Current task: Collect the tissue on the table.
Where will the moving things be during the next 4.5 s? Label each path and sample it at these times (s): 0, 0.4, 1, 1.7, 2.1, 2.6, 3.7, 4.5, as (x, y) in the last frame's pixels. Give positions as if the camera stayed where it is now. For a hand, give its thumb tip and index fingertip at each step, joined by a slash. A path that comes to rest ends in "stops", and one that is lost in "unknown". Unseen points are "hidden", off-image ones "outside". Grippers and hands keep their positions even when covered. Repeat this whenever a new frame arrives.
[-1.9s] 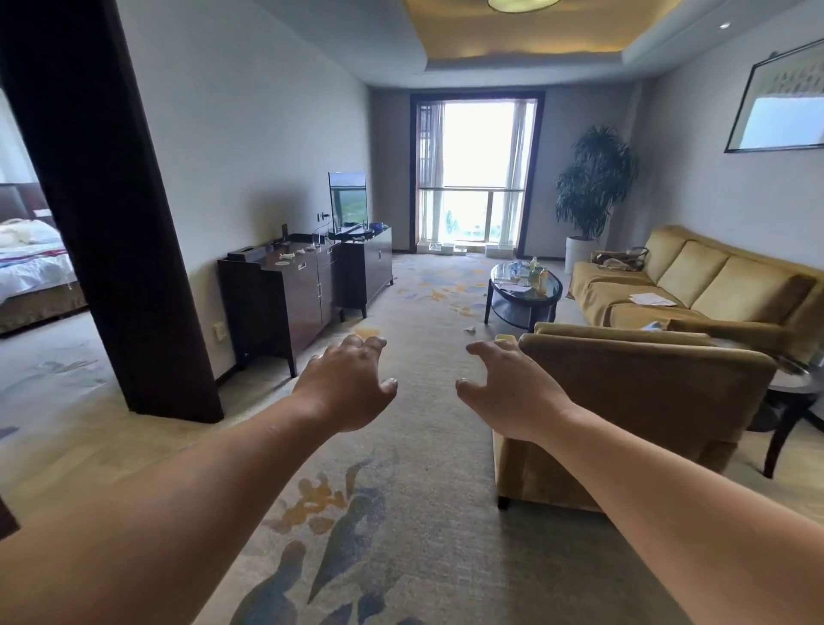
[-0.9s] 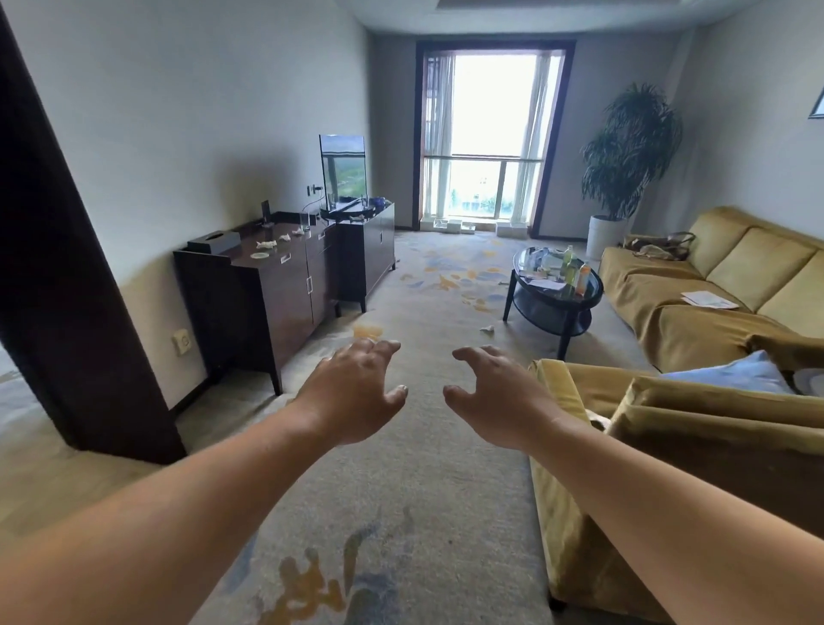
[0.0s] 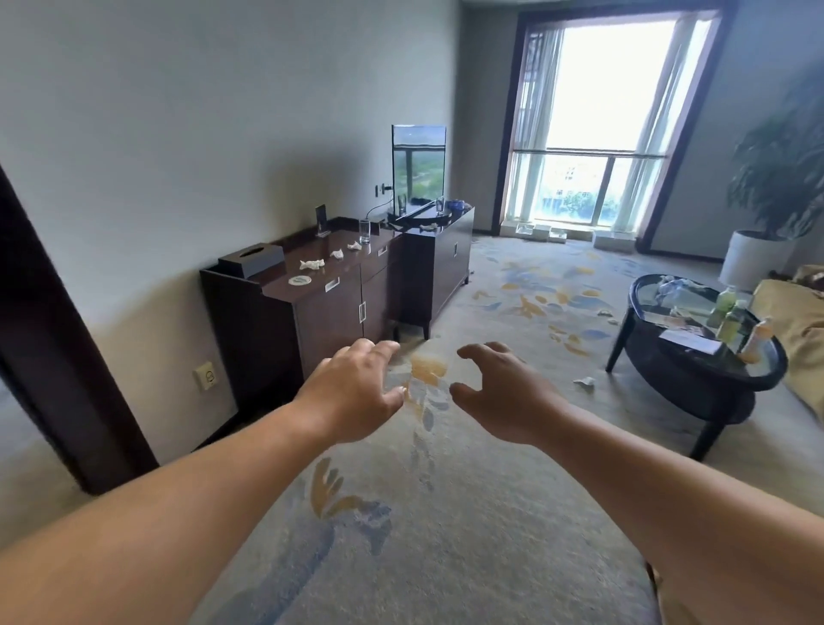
left hand: (407, 380)/(399, 336) (392, 285)/(387, 261) (392, 237)/(384, 223) (361, 213)/(357, 204) (343, 212)/(336, 207) (315, 215)/(306, 211) (319, 263)/(317, 262) (343, 249)/(343, 250)
right hand: (449, 374)/(454, 337) (417, 281)/(419, 261) (407, 233)/(406, 226) (376, 211)/(376, 205) (360, 207)/(358, 204) (333, 212)/(330, 210) (342, 236)/(335, 237) (357, 238)/(351, 237)

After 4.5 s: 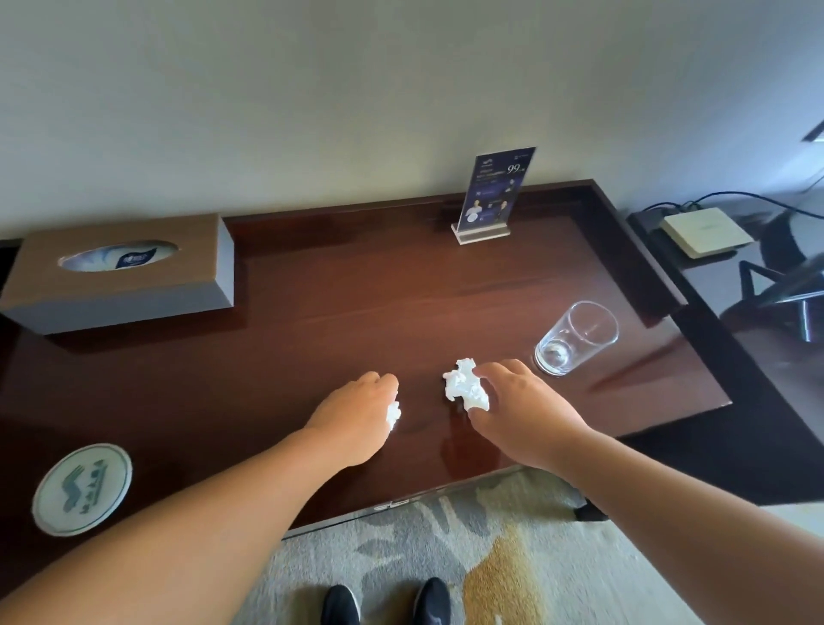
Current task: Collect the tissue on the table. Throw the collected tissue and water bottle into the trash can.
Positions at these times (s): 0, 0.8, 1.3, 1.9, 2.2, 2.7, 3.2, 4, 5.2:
crumpled white tissue: (393, 414) (465, 379) (730, 474) outside outside hidden hidden hidden hidden
crumpled white tissue: (466, 385) (516, 361) hidden hidden hidden hidden hidden hidden hidden
left hand: (388, 406)/(385, 405) (499, 370)/(466, 385) (795, 483)/(716, 481) outside outside outside outside outside outside
right hand: (471, 403)/(470, 363) (522, 360)/(524, 370) outside outside outside outside outside outside outside

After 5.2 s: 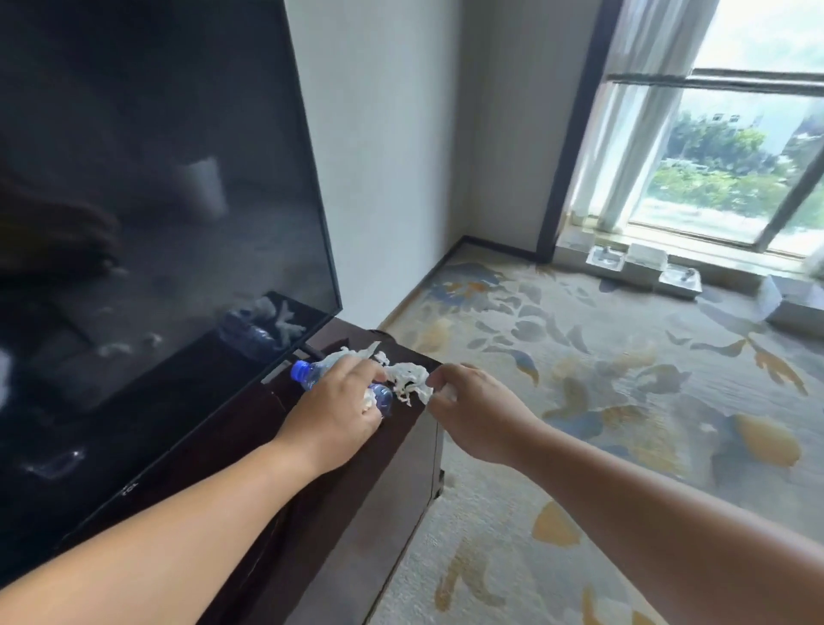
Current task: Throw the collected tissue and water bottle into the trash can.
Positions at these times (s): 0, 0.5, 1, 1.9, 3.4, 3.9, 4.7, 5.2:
crumpled white tissue: (368, 399) (376, 370) (363, 360) (355, 373) (322, 391) (327, 353) (322, 282) (327, 297)
torn white tissue: (409, 381) (409, 381) (409, 381) (407, 381) (384, 383) (372, 343) hidden hidden
torn white tissue: (358, 354) (358, 354) (358, 354) (358, 354) (345, 375) (343, 328) (326, 257) hidden
left hand: (371, 398)/(387, 376) (377, 365)/(386, 343) (363, 355)/(371, 338) (359, 364)/(356, 349) (325, 384)/(323, 366) (331, 343)/(328, 328) (344, 258)/(321, 258) (342, 292)/(332, 287)
right hand: (434, 386)/(426, 375) (434, 338)/(419, 335) (423, 337)/(404, 339) (408, 377)/(384, 367) (373, 367)/(352, 372) (370, 326)/(356, 329) (341, 264)/(310, 260) (314, 254)/(305, 300)

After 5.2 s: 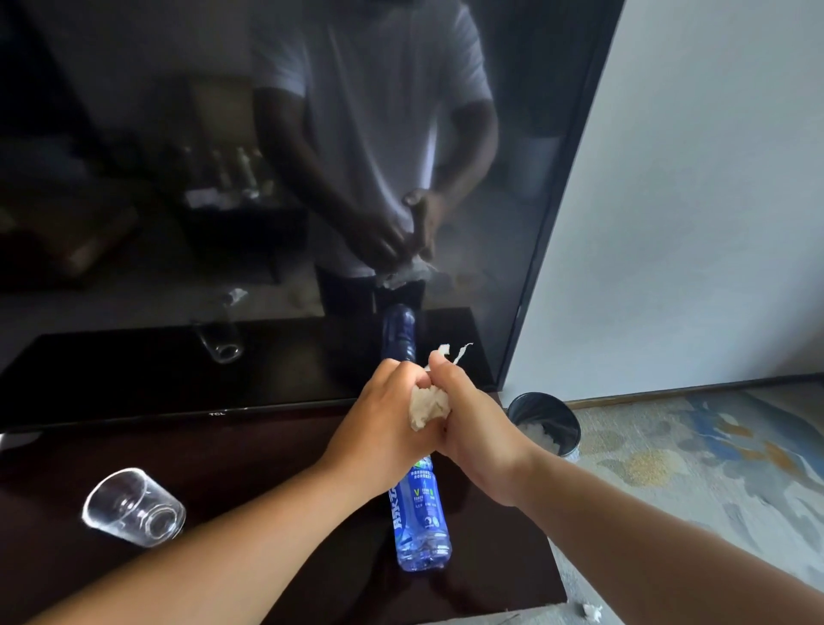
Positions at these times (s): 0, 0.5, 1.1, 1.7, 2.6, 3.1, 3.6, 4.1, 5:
crumpled white tissue: (427, 405) (401, 402) (364, 469) (367, 508) (466, 436) (611, 458) (605, 399) (601, 368) (533, 426)
blue plastic water bottle: (418, 503) (418, 503) (418, 503) (416, 492) (536, 490) (807, 512) (771, 422) (704, 356) (589, 396)
left hand: (445, 416)/(435, 402) (393, 412)/(392, 399) (337, 467)/(341, 467) (324, 497)/(334, 494) (488, 461)/(469, 466) outside (772, 411)/(777, 408) (728, 326)/(714, 327) (588, 371)/(582, 365)
right hand: (423, 357)/(392, 395) (429, 375)/(427, 371) (410, 462)/(434, 433) (383, 489)/(429, 450) (512, 501)/(552, 446) outside outside (766, 342)/(777, 315) (625, 362)/(626, 344)

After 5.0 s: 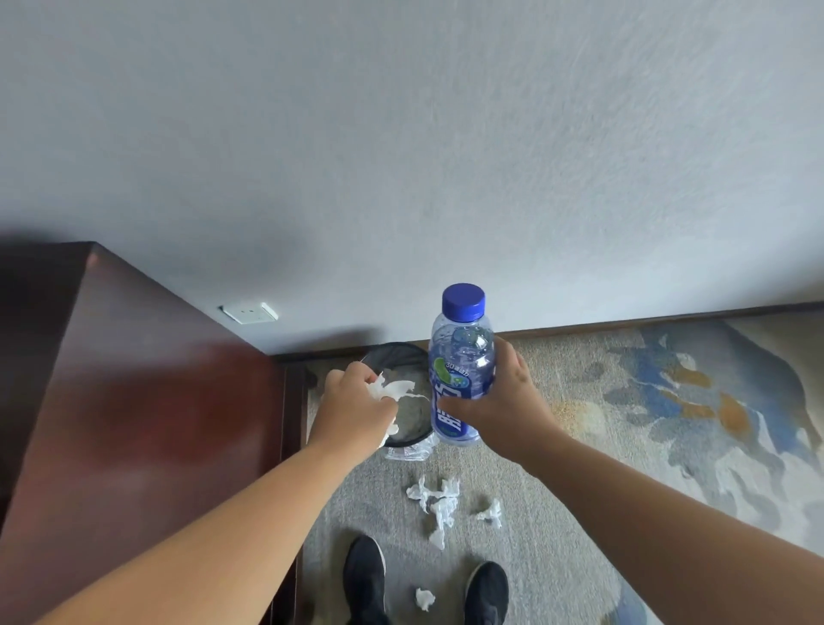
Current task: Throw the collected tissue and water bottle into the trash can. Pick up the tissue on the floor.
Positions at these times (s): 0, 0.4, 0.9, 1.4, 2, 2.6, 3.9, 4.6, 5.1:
blue plastic water bottle: (461, 367) (445, 365) (396, 404) stops
small white tissue wad: (425, 599) (425, 599) (425, 599) (425, 599) (425, 599) (425, 599) (449, 531) hidden hidden
left hand: (380, 397)/(379, 379) (383, 381)/(377, 367) (374, 394)/(368, 370) (394, 428)/(385, 395) (465, 565)/(441, 529) (434, 553)/(419, 532) (447, 533)/(447, 527) (425, 526)/(424, 520) (426, 501)/(423, 485)
right hand: (439, 400)/(469, 347) (422, 384)/(449, 336) (443, 400)/(465, 358) (464, 440)/(485, 391) (530, 556)/(532, 506) (478, 528)/(481, 497) (484, 510)/(481, 513) (457, 489)/(455, 488) (469, 491)/(465, 487)

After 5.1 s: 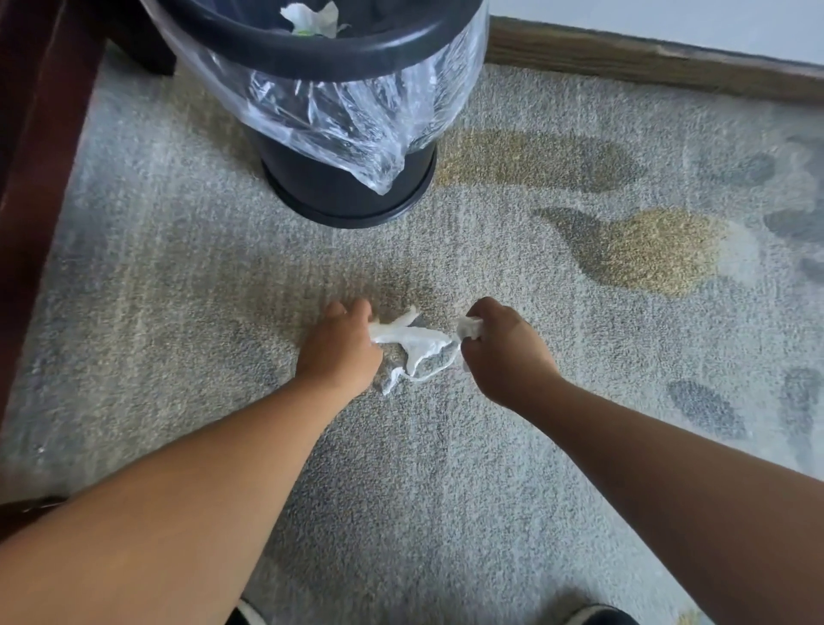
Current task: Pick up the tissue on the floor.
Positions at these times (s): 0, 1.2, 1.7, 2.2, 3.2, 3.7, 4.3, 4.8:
long torn white tissue: (417, 345) (436, 205) outside hidden hidden hidden hidden hidden
left hand: (369, 341)/(369, 310) (385, 234)/(407, 223) outside outside unknown
right hand: (470, 328)/(463, 320) (505, 93)/(528, 156) outside unknown

